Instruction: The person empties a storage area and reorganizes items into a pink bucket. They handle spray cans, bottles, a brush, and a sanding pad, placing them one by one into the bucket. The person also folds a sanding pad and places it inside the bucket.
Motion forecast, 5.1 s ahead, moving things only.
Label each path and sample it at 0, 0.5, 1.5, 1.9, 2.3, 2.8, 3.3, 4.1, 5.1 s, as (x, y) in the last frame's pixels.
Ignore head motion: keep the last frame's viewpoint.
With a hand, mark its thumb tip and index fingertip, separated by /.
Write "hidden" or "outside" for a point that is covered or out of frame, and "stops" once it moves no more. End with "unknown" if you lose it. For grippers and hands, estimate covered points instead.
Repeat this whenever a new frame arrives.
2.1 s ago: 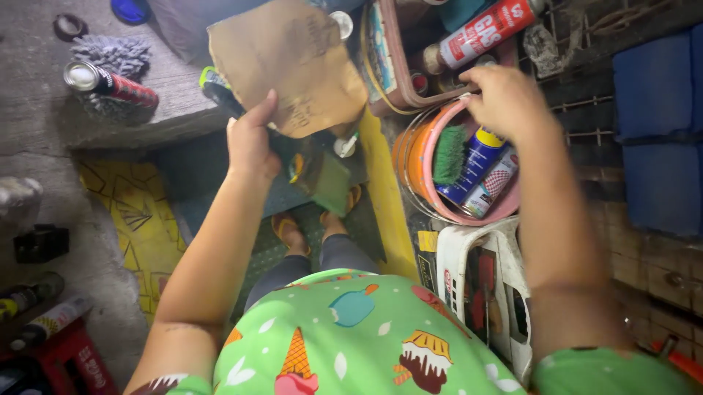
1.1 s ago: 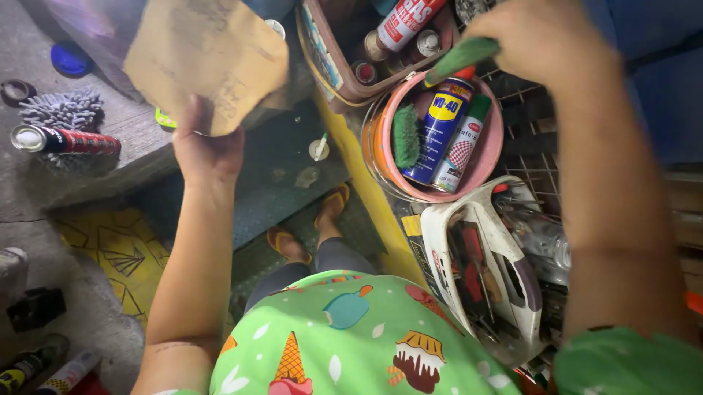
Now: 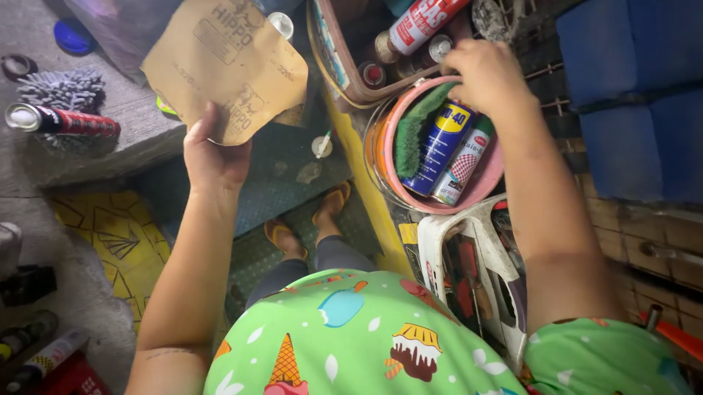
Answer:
tan sandpaper sheet: (225, 68) (260, 81) (232, 81) (194, 97) (241, 170) (278, 184) (269, 189) (269, 159) (276, 159)
left hand: (212, 105)/(211, 85) (256, 113)/(246, 98) (191, 104)/(167, 88) (170, 133)/(143, 92) (231, 196)/(229, 133) (277, 176)/(272, 148) (257, 170)/(254, 135) (243, 167)/(228, 129) (257, 176)/(264, 138)
right hand: (448, 99)/(442, 79) (344, 100)/(358, 71) (317, 136)/(301, 104) (270, 131)/(264, 134) (240, 144)/(247, 145) (279, 149)/(270, 126) (273, 153)/(233, 147) (292, 159)/(291, 128) (274, 143)/(288, 107)

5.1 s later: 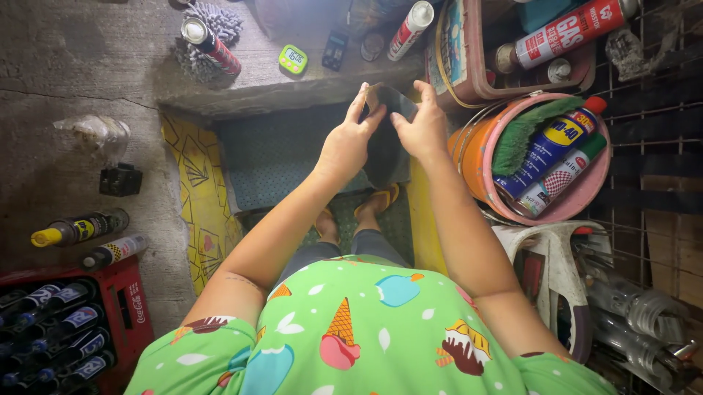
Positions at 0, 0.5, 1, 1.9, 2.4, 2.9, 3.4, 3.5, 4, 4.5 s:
tan sandpaper sheet: (387, 129) (373, 124) (433, 130) (562, 182) (541, 149) (578, 158) (574, 151) (565, 151) (565, 156) (546, 176)
left hand: (364, 140)/(387, 106) (371, 125)/(357, 73) (420, 97)/(417, 77) (532, 163)/(571, 143) (513, 130)/(521, 125) (523, 170)/(547, 134) (502, 158)/(524, 124) (490, 152)/(513, 119) (494, 123)/(512, 115) (489, 175)/(505, 151)
right hand: (391, 114)/(415, 83) (421, 101)/(411, 95) (435, 152)/(434, 138) (541, 197)/(559, 162) (534, 189)/(566, 156) (555, 169)/(568, 142) (600, 167)/(570, 138) (584, 167)/(572, 140) (564, 175)/(595, 151) (532, 195)/(554, 161)

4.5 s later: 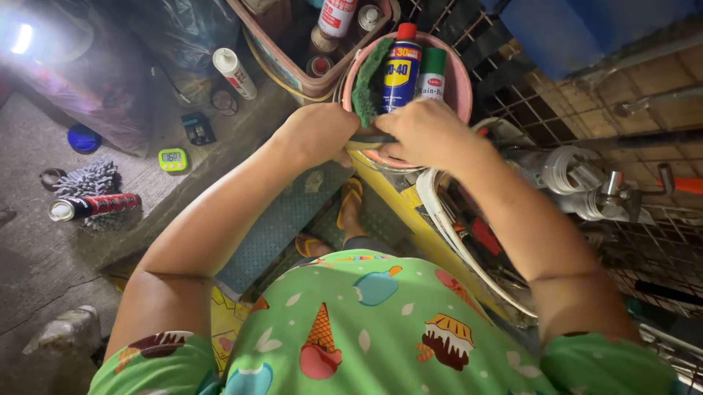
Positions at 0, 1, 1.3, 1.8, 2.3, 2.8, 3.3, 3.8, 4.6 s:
tan sandpaper sheet: (370, 138) hidden hidden hidden (494, 135) stops
red and white butane gas can: (337, 15) (337, 15) (337, 15) (337, 15) (337, 15) (337, 15) outside outside (316, 28)
left hand: (344, 163)/(344, 134) (447, 142)/(446, 138) (464, 125)/(465, 126) (451, 140)/(450, 130) (236, 218)/(226, 207) (244, 204)/(233, 192) (256, 180)/(244, 171) (264, 162)/(254, 152) (267, 190)/(256, 182)
right hand: (384, 155)/(378, 118) (444, 133)/(444, 125) (503, 115)/(491, 83) (485, 135)/(474, 104) (288, 203)/(269, 185) (347, 6)/outside outside outside (335, 52)/(320, 24)

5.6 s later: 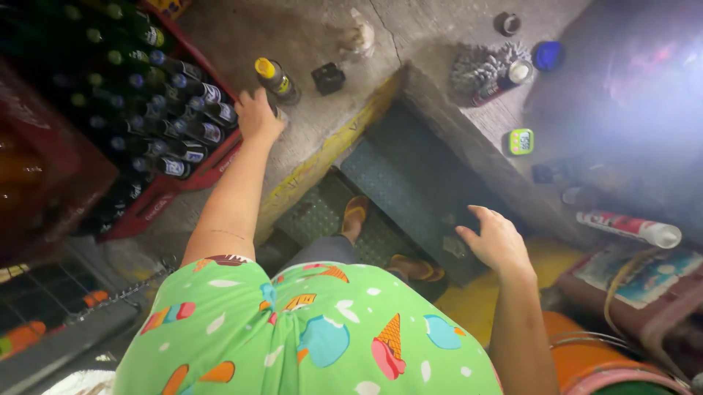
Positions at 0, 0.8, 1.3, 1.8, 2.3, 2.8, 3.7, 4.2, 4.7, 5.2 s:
white spray can with black cap and checkered band: (272, 108) (374, 153) (580, 209) outside outside outside outside stops
black spray can with yellow cap: (277, 81) (277, 81) (242, 82) (368, 81) outside outside outside outside outside outside
small spray can with silver top: (663, 311) (663, 311) (663, 311) (663, 311) (663, 311) (663, 311) (663, 342) outside outside outside
left hand: (284, 121)/(267, 92) (327, 144)/(317, 102) (260, 91)/(220, 70) (360, 95)/(347, 56) (701, 273)/outside outside outside outside outside outside
right hand: (459, 231)/(472, 206) (369, 168)/(386, 141) (579, 229)/(587, 183) outside outside outside (655, 348)/(662, 349) outside outside outside

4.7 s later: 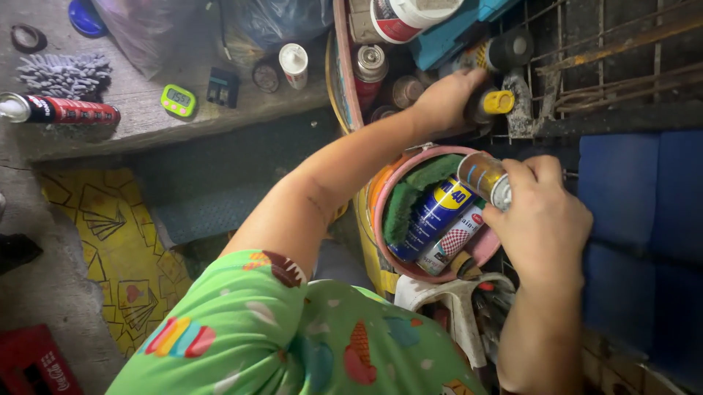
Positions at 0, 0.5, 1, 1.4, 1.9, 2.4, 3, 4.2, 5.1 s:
black spray can with yellow cap: (487, 104) (467, 112) stops
small spray can with silver top: (487, 180) (435, 133) (381, 129) (373, 134) (375, 135) hidden hidden (379, 141) (379, 141)
left hand: (475, 124)/(482, 79) (393, 96)/(404, 82) (321, 118)/(328, 104) (362, 138)/(367, 121) (365, 142)/(370, 131) (384, 115)/(385, 112) (398, 113)/(398, 104) (335, 97)/(342, 88) (26, 309)/(44, 327)
right hand: (488, 208)/(504, 165) (432, 150)/(448, 109) (377, 139)/(380, 111) (379, 142)/(377, 118) (387, 139)/(394, 131) (381, 128)/(386, 120) (380, 134)/(386, 110) (406, 133)/(409, 120) (125, 179)/(102, 137)

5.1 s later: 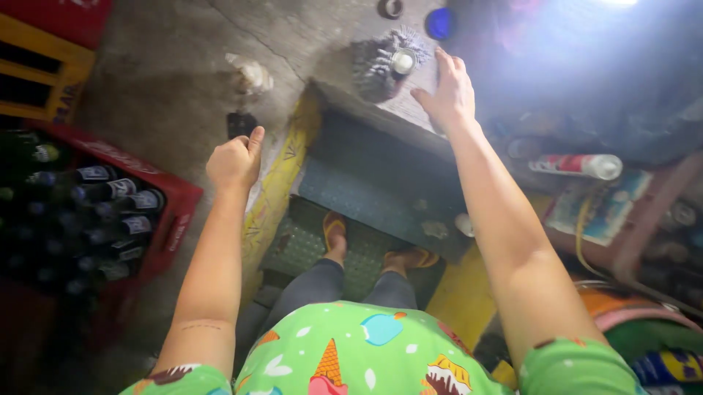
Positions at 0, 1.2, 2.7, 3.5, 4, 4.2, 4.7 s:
red and black adhesive cartridge: (400, 68) outside outside outside stops
white sealant cartridge with red label: (576, 166) (576, 166) (576, 166) outside outside outside outside
left hand: (263, 130)/(251, 151) (523, 164)/(524, 150) (597, 184)/(626, 157) outside outside outside outside
right hand: (414, 94)/(438, 51) outside outside (650, 241)/(684, 230) (630, 230)/(647, 210) (636, 256)/(638, 238) (662, 268)/(670, 251)

